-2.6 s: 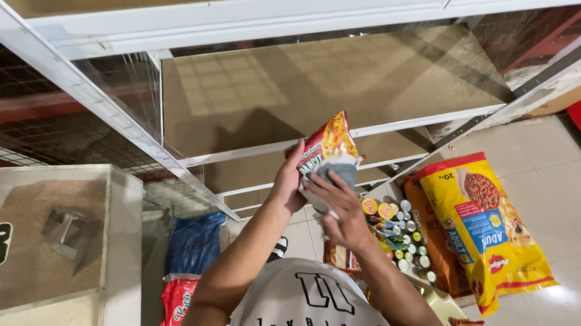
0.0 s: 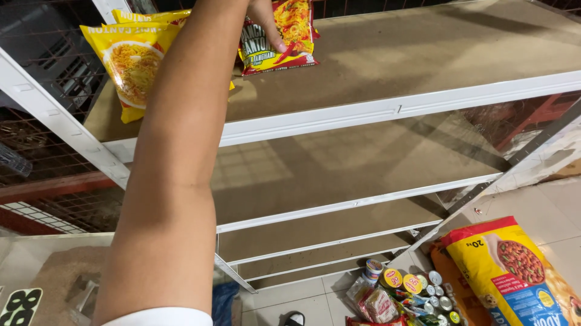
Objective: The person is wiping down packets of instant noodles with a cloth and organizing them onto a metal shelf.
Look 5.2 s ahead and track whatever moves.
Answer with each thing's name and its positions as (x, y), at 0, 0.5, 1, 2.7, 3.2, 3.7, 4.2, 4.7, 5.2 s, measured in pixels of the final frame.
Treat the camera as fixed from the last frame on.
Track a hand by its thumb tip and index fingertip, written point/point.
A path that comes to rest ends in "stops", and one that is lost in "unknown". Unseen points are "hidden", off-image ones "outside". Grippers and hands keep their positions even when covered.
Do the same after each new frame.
grey and white round cloth: hidden hidden outside hidden hidden outside outside outside (463, 319)
dark red and yellow noodle packet: (278, 36) (308, 36) (360, 37) hidden hidden hidden hidden hidden hidden

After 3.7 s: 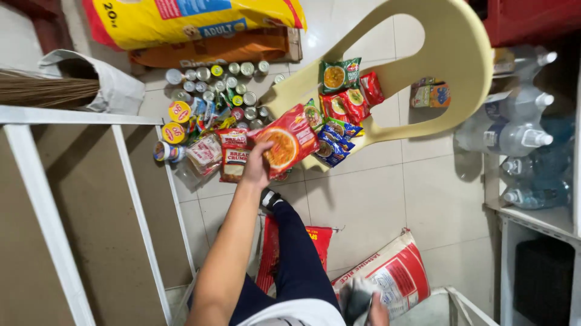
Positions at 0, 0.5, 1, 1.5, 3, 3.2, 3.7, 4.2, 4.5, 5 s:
grey and white round cloth: (358, 299) (333, 147) (89, 264) (62, 300) outside outside (68, 273) (62, 264) outside (55, 318)
red and orange noodle packet: (286, 141) (198, 209) (121, 291) (96, 315) (50, 286) (59, 314) (73, 316) outside outside outside
left hand: (272, 142)/(276, 135) (162, 184)/(202, 162) (103, 252)/(129, 207) (85, 280)/(89, 232) (88, 257)/(91, 203) (83, 270)/(86, 214) (63, 280)/(64, 225) (59, 285)/(62, 231) (50, 292)/(52, 253) outside/(35, 270)
right hand: (372, 287)/(370, 302) (371, 153)/(336, 160) (129, 303)/(55, 269) (101, 308)/(27, 310) outside outside (116, 288)/(36, 291) (81, 273)/(1, 261) outside outside

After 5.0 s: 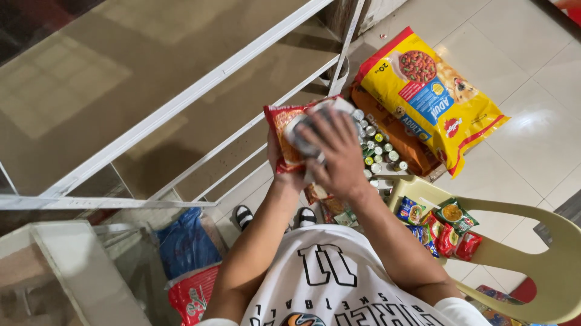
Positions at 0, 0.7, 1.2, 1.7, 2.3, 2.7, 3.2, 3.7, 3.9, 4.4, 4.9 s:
grey and white round cloth: (321, 129) (319, 131) (306, 142) (310, 146) (321, 133) (311, 147) (321, 124) (333, 113) (306, 129) (305, 141) (303, 141)
red and orange noodle packet: (292, 132) (301, 120) (306, 113) (301, 113) (292, 134) (302, 118) (292, 136) (302, 133) (305, 113) stops
left hand: (277, 122)/(312, 110) (278, 124)/(315, 109) (265, 137)/(303, 112) (274, 119)/(316, 106) (270, 124)/(310, 107) (269, 128)/(303, 107) (267, 126)/(304, 105) (265, 123)/(302, 102) (276, 124)/(308, 104) (268, 126)/(300, 105) (273, 122)/(308, 105)
right hand: (304, 161)/(296, 125) (293, 173)/(289, 121) (286, 189)/(270, 144) (294, 189)/(276, 155) (313, 169)/(310, 117) (301, 191)/(282, 149) (305, 148)/(300, 110) (328, 121)/(328, 87) (287, 169)/(274, 127) (291, 181)/(271, 142) (283, 181)/(264, 143)

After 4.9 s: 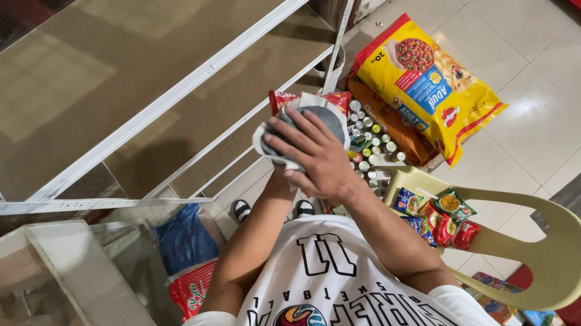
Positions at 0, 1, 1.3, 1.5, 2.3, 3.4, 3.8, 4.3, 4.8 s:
grey and white round cloth: (302, 134) (323, 120) (331, 117) (322, 119) (337, 100) (386, 113) stops
red and orange noodle packet: (305, 107) (297, 108) (299, 118) (289, 118) (309, 115) (342, 108) (342, 110) (346, 106) (340, 107)
left hand: (272, 115)/(308, 96) (276, 110)/(311, 93) (283, 113)/(319, 97) (273, 108)/(309, 88) (300, 113)/(312, 96) (316, 119)/(310, 118) (316, 124)/(314, 123) (315, 116)/(310, 114) (317, 130)/(309, 136)
right hand: (282, 175)/(262, 136) (300, 149)/(293, 114) (292, 131)/(290, 96) (296, 134)/(300, 95) (331, 113)/(322, 86) (376, 95)/(381, 97) stops

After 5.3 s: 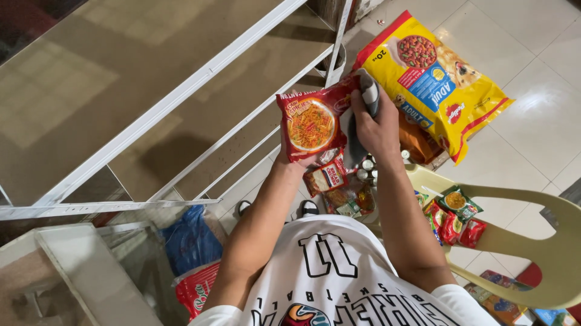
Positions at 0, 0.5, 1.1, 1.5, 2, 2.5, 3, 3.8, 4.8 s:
grey and white round cloth: (361, 110) (298, 139) (308, 123) (315, 101) (327, 104) (319, 98) (315, 111) (314, 98) (333, 98)
red and orange noodle packet: (316, 120) (308, 106) (285, 113) (288, 124) (290, 128) (292, 126) (283, 126) (288, 127) (303, 122)
left hand: (284, 118)/(305, 115) (256, 108)/(297, 99) (254, 105)/(295, 88) (250, 106)/(292, 87) (255, 111)/(298, 90) (254, 110)/(298, 88) (249, 106)/(293, 83) (242, 110)/(289, 87) (280, 88)/(310, 84)
right hand: (352, 92)/(355, 89) (285, 189)/(259, 143) (286, 169)/(269, 125) (304, 147)/(289, 100) (301, 118)/(298, 81) (306, 113)/(298, 79) (289, 136)/(279, 101) (312, 112)/(302, 82) (337, 98)/(314, 100)

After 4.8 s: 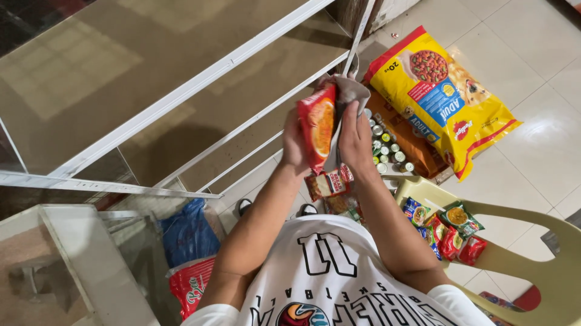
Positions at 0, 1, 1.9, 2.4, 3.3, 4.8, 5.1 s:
grey and white round cloth: (349, 105) (364, 149) (308, 130) (300, 137) (302, 132) (298, 123) (319, 102)
red and orange noodle packet: (318, 125) (325, 133) (308, 98) (308, 99) (303, 100) (311, 103) (299, 130)
left hand: (301, 89)/(330, 89) (332, 132)/(308, 114) (268, 102)/(305, 98) (283, 103)/(307, 96) (270, 107)/(304, 93) (272, 112)/(299, 102) (271, 112)/(301, 102)
right hand: (353, 105)/(330, 106) (405, 98)/(381, 106) (286, 174)/(267, 137) (283, 190)/(260, 151) (285, 185)/(272, 141) (281, 161)/(267, 123) (309, 113)/(306, 86)

